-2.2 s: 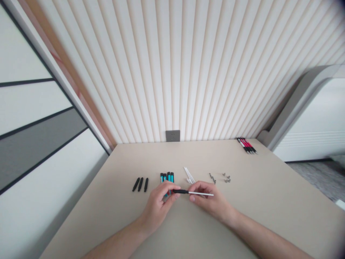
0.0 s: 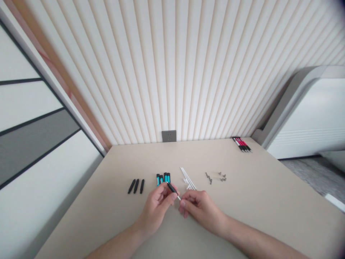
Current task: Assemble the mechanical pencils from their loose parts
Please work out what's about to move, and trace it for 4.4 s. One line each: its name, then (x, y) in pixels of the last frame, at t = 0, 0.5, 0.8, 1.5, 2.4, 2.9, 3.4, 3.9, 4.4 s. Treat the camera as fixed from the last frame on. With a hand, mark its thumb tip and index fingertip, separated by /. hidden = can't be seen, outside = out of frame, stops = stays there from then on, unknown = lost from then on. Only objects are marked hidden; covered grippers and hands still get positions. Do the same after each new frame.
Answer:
black pencil grip section: (172, 189) (174, 188) (174, 190) (176, 186) (178, 188) (179, 189) (180, 191) stops
left hand: (176, 193)/(177, 192) (178, 194)/(179, 192) (177, 196)/(179, 191) (167, 191)/(177, 182) (169, 192)/(178, 186) (170, 192)/(179, 188) (171, 195)/(181, 190) stops
right hand: (180, 202)/(180, 210) (179, 201)/(179, 210) (178, 205)/(176, 210) (220, 168)/(220, 170) (220, 168)/(222, 172) (192, 187)/(191, 188) (188, 192)/(187, 192) (188, 193)/(186, 191) (189, 195)/(187, 192)

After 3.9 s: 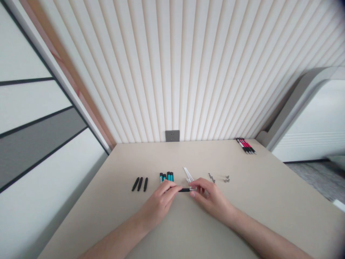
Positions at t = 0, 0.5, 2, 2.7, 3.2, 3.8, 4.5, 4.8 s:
black pencil grip section: (184, 190) (185, 191) (192, 183) (191, 184) (191, 183) (191, 184) (191, 184) (193, 182)
teal pencil barrel with clip: (161, 178) (161, 178) (161, 178) (161, 178) (161, 178) (161, 178) (157, 190) (159, 193)
left hand: (176, 194)/(184, 189) (176, 194)/(185, 190) (151, 174)/(161, 170) (151, 177)/(162, 173) (149, 172)/(152, 172) (158, 181)/(167, 179) (158, 182)/(165, 180) (159, 184)/(159, 188)
right hand: (191, 192)/(189, 190) (192, 194)/(190, 191) (199, 186)/(195, 186) stops

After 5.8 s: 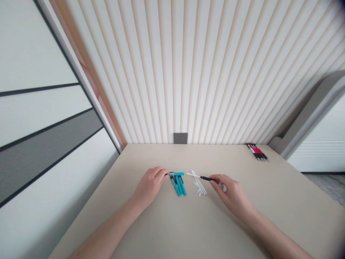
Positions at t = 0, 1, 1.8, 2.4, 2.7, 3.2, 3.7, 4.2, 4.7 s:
black pencil grip section: (206, 178) (202, 185) (202, 188) (205, 193) (202, 188) (203, 191) (203, 187) (205, 191) (206, 194)
metal cone tip: hidden (211, 186) hidden hidden (211, 189) (211, 190) (212, 191) (212, 192) (215, 193)
teal pencil barrel with clip: (175, 174) (185, 186) (185, 187) (187, 191) (185, 187) (186, 189) (187, 187) (187, 188) (189, 190)
left hand: (167, 176)/(169, 175) (178, 188)/(179, 187) (179, 190)/(178, 188) (180, 192)/(179, 192) (179, 189)/(178, 189) (179, 189)/(180, 186) (179, 189)/(181, 187) (179, 189)/(182, 187) (180, 191)/(183, 189)
right hand: (212, 181)/(209, 180) (209, 188)/(205, 187) (208, 191)/(204, 190) (209, 188)/(210, 203) (208, 192)/(203, 188) (209, 187)/(212, 204) (208, 188)/(204, 189) (205, 193)/(201, 187) (202, 196)/(200, 193)

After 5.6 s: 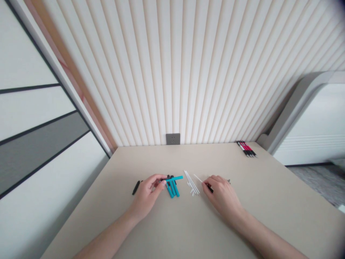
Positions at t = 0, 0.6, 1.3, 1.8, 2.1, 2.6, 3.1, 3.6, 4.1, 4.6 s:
black pencil grip section: (209, 187) hidden hidden (207, 191) (207, 191) (207, 191) (208, 190) (204, 192) (203, 194) (200, 193)
thin white refill tube: (199, 180) (197, 180) (197, 180) (197, 180) (197, 180) (197, 180) (197, 183) (193, 188) (193, 190) hidden
teal pencil barrel with clip: (174, 178) (176, 184) (178, 185) (180, 189) (181, 192) (163, 175) (175, 183) (177, 185) (177, 187) (182, 193)
left hand: (165, 182)/(167, 179) (169, 186)/(171, 184) (170, 187)/(172, 186) (171, 190)/(174, 189) (172, 193)/(175, 192) (161, 181)/(163, 179) (167, 185)/(170, 184) (169, 186)/(171, 185) (169, 187)/(172, 186) (173, 195)/(175, 194)
right hand: (206, 184)/(206, 190) (198, 190)/(196, 191) (192, 197)/(190, 198) (198, 189)/(194, 190) (195, 194)/(192, 195) (204, 185)/(203, 186) (205, 187)/(203, 190) (202, 191)/(199, 194) (200, 193)/(197, 195) (196, 196)/(194, 193)

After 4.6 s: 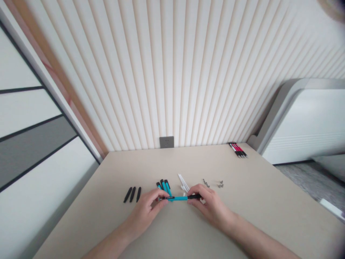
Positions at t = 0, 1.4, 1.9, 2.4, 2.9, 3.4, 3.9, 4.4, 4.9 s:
black pencil grip section: (194, 197) (191, 194) (189, 196) (191, 199) (190, 194) (188, 191) (186, 189) (188, 191) (187, 199)
metal cone tip: (202, 197) hidden hidden hidden (197, 194) (195, 191) (194, 189) (195, 191) (188, 204)
teal pencil barrel with clip: (176, 199) (172, 196) (173, 196) (174, 199) (172, 194) (171, 193) (170, 190) (170, 192) (171, 196)
left hand: (167, 201)/(169, 200) (164, 198)/(166, 196) (165, 197)/(167, 199) (166, 201)/(167, 200) (165, 197)/(165, 196) (164, 196)/(164, 195) (162, 194)/(163, 193) stops
right hand: (190, 200)/(188, 197) (190, 196)/(187, 193) (192, 199)/(187, 199) (192, 193)/(192, 212) (189, 198)/(186, 191) (191, 196)/(187, 190) (191, 195)/(188, 189) (192, 196)/(188, 188) (191, 199)/(197, 214)

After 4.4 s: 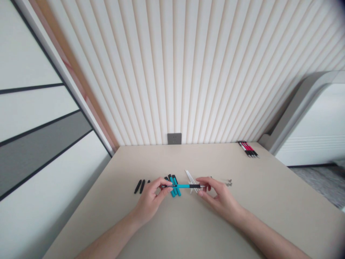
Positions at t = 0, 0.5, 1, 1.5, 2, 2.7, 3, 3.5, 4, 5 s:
black pencil grip section: (195, 186) (195, 194) (185, 209) (176, 217) (174, 219) (173, 218) (173, 217) (173, 215) (173, 217) (183, 210)
metal cone tip: (203, 186) (195, 198) (187, 213) (176, 230) (173, 231) (172, 231) (172, 230) (172, 227) (172, 229) (187, 222)
teal pencil barrel with clip: (178, 186) (179, 190) (180, 191) (177, 194) (176, 195) (175, 195) (175, 194) (175, 192) (176, 193) (176, 189)
left hand: (171, 188)/(171, 188) (171, 188)/(172, 186) (179, 195)/(175, 174) (181, 199)/(178, 179) (180, 197)/(177, 178) (179, 195)/(177, 178) (179, 195)/(177, 178) (179, 193)/(176, 176) (179, 195)/(177, 178) (177, 192)/(171, 172)
right hand: (199, 191)/(195, 184) (199, 194)/(204, 209) (185, 217)/(197, 229) (186, 216)/(196, 229) (188, 215)/(196, 227) (188, 217)/(199, 226) (188, 218)/(198, 227) (188, 218)/(197, 228) (188, 218)/(195, 228) (187, 221)/(188, 222)

